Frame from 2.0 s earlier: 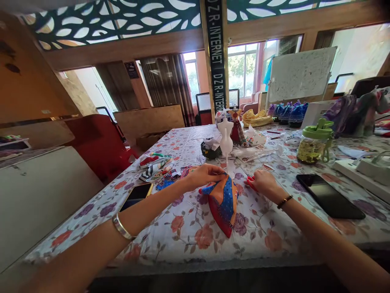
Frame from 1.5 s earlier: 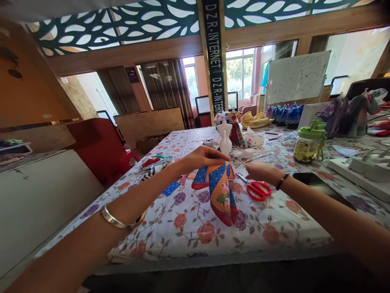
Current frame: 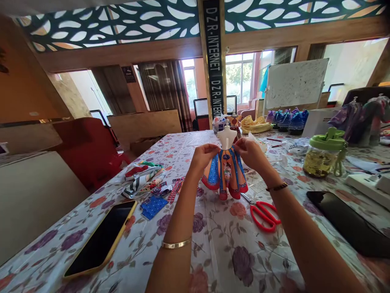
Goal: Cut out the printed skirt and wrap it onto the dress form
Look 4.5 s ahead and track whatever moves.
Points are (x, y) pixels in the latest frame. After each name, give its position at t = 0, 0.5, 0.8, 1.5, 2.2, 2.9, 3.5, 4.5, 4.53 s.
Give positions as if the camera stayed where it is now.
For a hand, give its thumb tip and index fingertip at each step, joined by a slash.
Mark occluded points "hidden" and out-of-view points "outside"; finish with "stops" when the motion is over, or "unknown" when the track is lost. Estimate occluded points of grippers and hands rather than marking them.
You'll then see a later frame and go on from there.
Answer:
blue and orange printed skirt: (225, 173) (222, 172) (221, 174) (219, 180) (220, 181) (219, 183) (238, 181) (236, 175) (236, 175)
small white dress form: (227, 144) (227, 144) (227, 144) (220, 148) (220, 147) (222, 148) stops
left hand: (223, 149)/(219, 150) (222, 148)/(219, 148) (219, 149)/(219, 145) (212, 144)/(213, 141) (208, 139)/(216, 152) (219, 169)/(217, 167) (221, 151)/(214, 149) (225, 155)/(222, 143) (225, 155)/(223, 143)
right hand: (235, 148)/(234, 150) (228, 149)/(229, 151) (227, 148)/(228, 148) (228, 141)/(226, 141) (232, 139)/(225, 154) (229, 143)/(232, 155) (240, 152)/(244, 155) (228, 140)/(227, 147) (227, 140)/(226, 146)

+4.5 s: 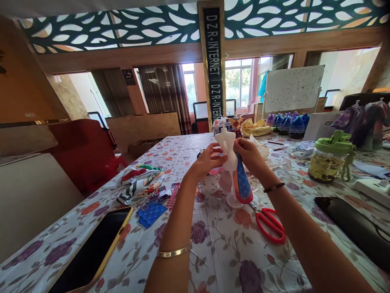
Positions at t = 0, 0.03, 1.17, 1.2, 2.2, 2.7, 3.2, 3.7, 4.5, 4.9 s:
blue and orange printed skirt: (241, 179) (241, 179) (237, 187) (237, 187) (242, 173) (241, 173) (241, 180) (234, 184) stops
left hand: (230, 158)/(226, 145) (230, 158)/(227, 145) (225, 150)/(223, 154) (225, 149)/(223, 153) (222, 149)/(222, 152) (223, 150)/(222, 152) (224, 157)/(225, 158) (227, 161)/(228, 159) (228, 155)/(227, 153) (228, 157)/(229, 152)
right hand: (232, 142)/(231, 149) (232, 142)/(230, 149) (232, 154)/(225, 155) (231, 156)/(225, 155) (251, 156)/(246, 155) (247, 154)/(247, 158) (239, 161)/(241, 164) (234, 164)/(240, 167) (234, 164)/(239, 164) (234, 162)/(238, 163)

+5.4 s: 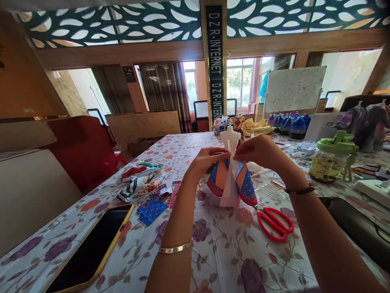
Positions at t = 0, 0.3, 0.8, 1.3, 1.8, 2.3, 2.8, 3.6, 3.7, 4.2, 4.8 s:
blue and orange printed skirt: (232, 181) (228, 179) (226, 178) (227, 177) stops
left hand: (231, 155)/(231, 152) (232, 155)/(229, 152) (230, 156)/(228, 151) (231, 154)/(225, 141) (231, 154)/(224, 142) (231, 153)/(223, 141) (232, 154)/(224, 142) (233, 154)/(227, 146) (233, 153)/(228, 147) (230, 150)/(226, 145) (229, 150)/(226, 143)
right hand: (235, 159)/(236, 160) (235, 159)/(235, 159) (232, 154)/(232, 158) (231, 155)/(228, 153) (231, 156)/(229, 152) (230, 156)/(226, 152) (232, 149)/(229, 151) (228, 150)/(231, 151) (228, 149)/(230, 150) (228, 145)/(228, 155) (225, 148)/(227, 152)

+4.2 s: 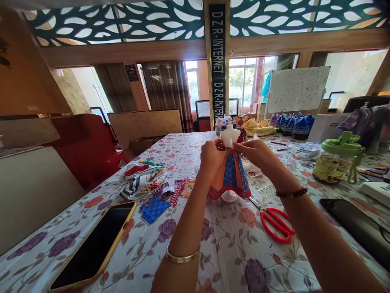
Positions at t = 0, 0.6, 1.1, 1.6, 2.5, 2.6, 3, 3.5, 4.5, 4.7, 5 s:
blue and orange printed skirt: (231, 175) (232, 176) (232, 177) (231, 176) (235, 172) (234, 172) (232, 174) (233, 173) (240, 173) (237, 173) (235, 175)
left hand: (234, 149)/(229, 144) (233, 149)/(230, 142) (241, 151)/(231, 140) (240, 151)/(226, 135) (238, 149)/(237, 147) (237, 150)/(236, 147) (236, 154)/(235, 147) (237, 155)/(236, 147) (240, 158)/(242, 149) (237, 158)/(240, 147) (232, 150)/(236, 146)
right hand: (232, 144)/(231, 154) (229, 148)/(231, 151) (235, 150)/(233, 151) (236, 148)/(233, 150) (252, 156)/(235, 151) (250, 156)/(234, 151) (240, 156)/(233, 148) (244, 154)/(236, 148) (252, 153)/(246, 149) (244, 156)/(239, 149) (238, 158)/(237, 149)

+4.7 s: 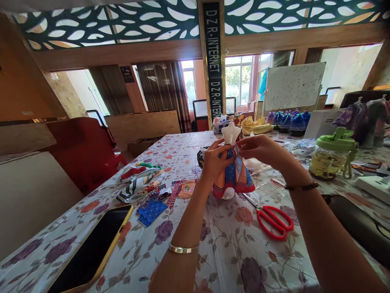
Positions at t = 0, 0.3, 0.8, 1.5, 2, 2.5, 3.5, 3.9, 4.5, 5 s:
blue and orange printed skirt: (233, 173) (231, 175) (230, 175) (228, 173) (226, 174) (225, 173) (253, 189) (241, 174) stops
left hand: (233, 157)/(235, 146) (227, 150)/(231, 146) (227, 149)/(226, 151) (229, 147)/(224, 148) (229, 155)/(217, 143) (229, 154)/(218, 144) (247, 159)/(233, 141) (233, 158)/(227, 139) (238, 149)/(235, 147) (236, 150)/(235, 147)
right hand: (239, 156)/(233, 149) (233, 157)/(232, 148) (227, 157)/(226, 154) (234, 159)/(225, 150) (230, 165)/(219, 154) (237, 142)/(236, 142) (233, 150)/(241, 157) (238, 152)/(238, 156) (243, 154)/(238, 154) (242, 154)/(238, 154)

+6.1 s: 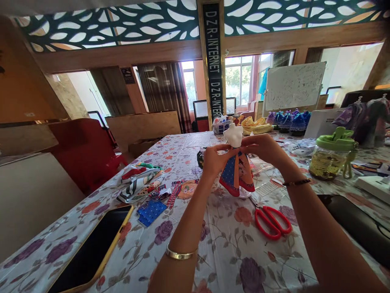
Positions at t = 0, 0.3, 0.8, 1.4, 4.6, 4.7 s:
blue and orange printed skirt: (236, 173) (237, 173) (237, 172) (235, 181) hidden hidden
right hand: (240, 150)/(236, 146) (239, 148)/(237, 146) (237, 144)/(235, 145) (234, 146)/(226, 152) unknown

